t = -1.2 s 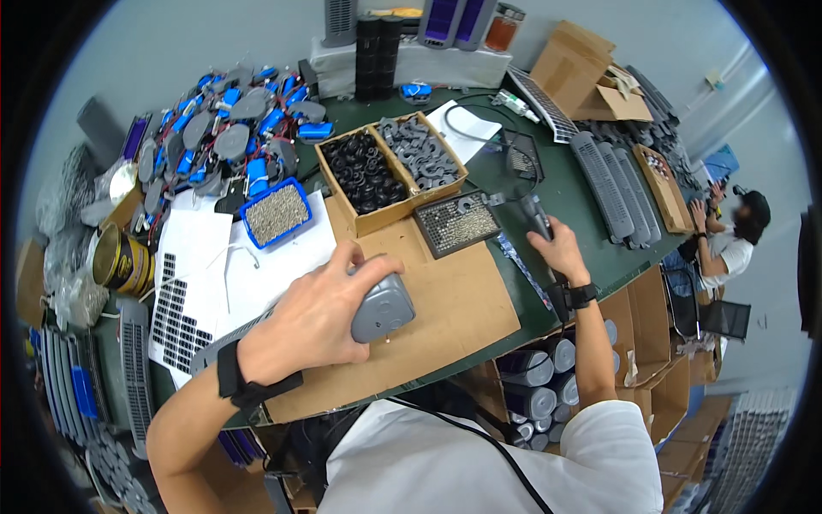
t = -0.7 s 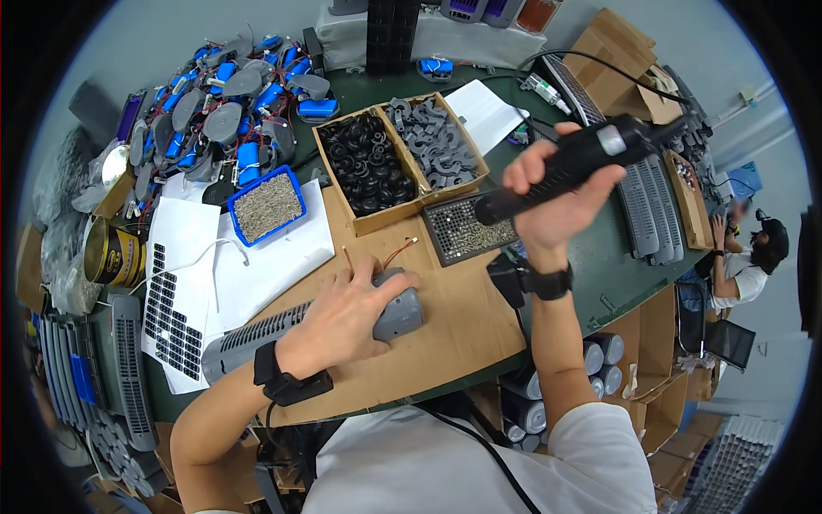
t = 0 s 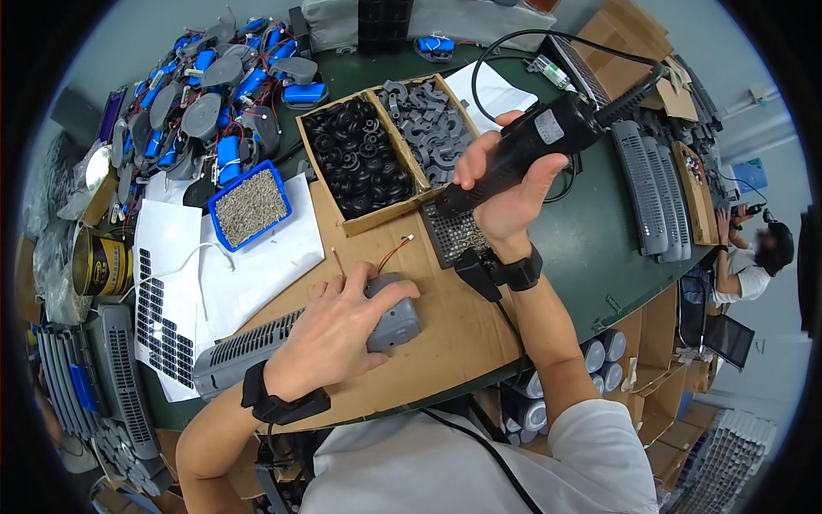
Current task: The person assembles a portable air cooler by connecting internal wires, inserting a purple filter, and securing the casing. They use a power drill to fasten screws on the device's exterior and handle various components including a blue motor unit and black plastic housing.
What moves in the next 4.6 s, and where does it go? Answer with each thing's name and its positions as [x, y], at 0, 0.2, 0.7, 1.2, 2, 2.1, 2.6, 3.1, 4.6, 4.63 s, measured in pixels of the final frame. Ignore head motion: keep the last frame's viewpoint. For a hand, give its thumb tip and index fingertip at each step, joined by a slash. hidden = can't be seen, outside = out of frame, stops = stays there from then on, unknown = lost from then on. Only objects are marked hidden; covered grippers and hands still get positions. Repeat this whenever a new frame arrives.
gray air cooler housing: [303, 337] [303, 337] [300, 341] [300, 336] [298, 336] [298, 336] [300, 340] [320, 402] [354, 429] [353, 430]
black corded electric screwdriver: [516, 154] [508, 156] [499, 155] [582, 199] [489, 315] [479, 332] [570, 180] [518, 151] [491, 268] [482, 272]
left hand: [378, 356]/[407, 296] [378, 352]/[410, 293] [382, 353]/[410, 292] [388, 350]/[408, 289] [392, 344]/[415, 280] [394, 345]/[415, 281] [381, 349]/[402, 281] [331, 448]/[313, 339] [368, 469]/[344, 383] [367, 469]/[343, 383]
right hand: [576, 166]/[494, 117] [559, 173]/[481, 123] [553, 171]/[468, 119] [690, 255]/[596, 100] [613, 378]/[445, 239] [600, 393]/[432, 249] [673, 223]/[571, 105] [581, 155]/[494, 116] [617, 209]/[488, 172] [612, 210]/[481, 176]

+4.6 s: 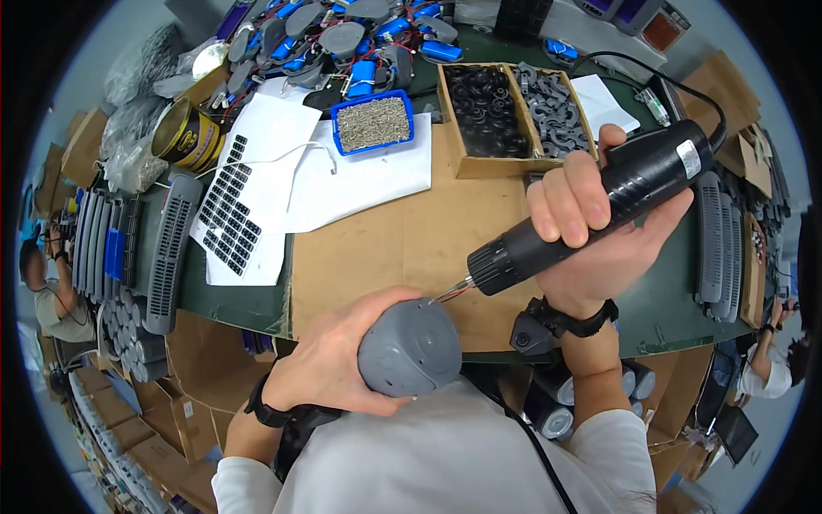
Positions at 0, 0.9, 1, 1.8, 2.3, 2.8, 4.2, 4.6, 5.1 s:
gray air cooler housing: [407, 350] [410, 357] [411, 357] [397, 344] [398, 342] [396, 340] [404, 343] [295, 330] [229, 340]
black corded electric screwdriver: [593, 207] [576, 213] [576, 213] [623, 138] [615, 139] [647, 151] [582, 253] [687, 224] [635, 282]
left hand: [402, 398]/[418, 297] [403, 396]/[426, 301] [404, 396]/[427, 301] [398, 392]/[403, 289] [398, 391]/[403, 287] [397, 390]/[400, 289] [403, 390]/[413, 288] [321, 389]/[277, 267] [284, 412]/[188, 251]
right hand: [693, 192]/[614, 122] [677, 193]/[588, 132] [676, 194]/[588, 135] [666, 146]/[603, 110] [656, 145]/[595, 114] [710, 177]/[638, 109] [695, 229]/[611, 188] [720, 191]/[697, 193] [516, 286]/[536, 207]

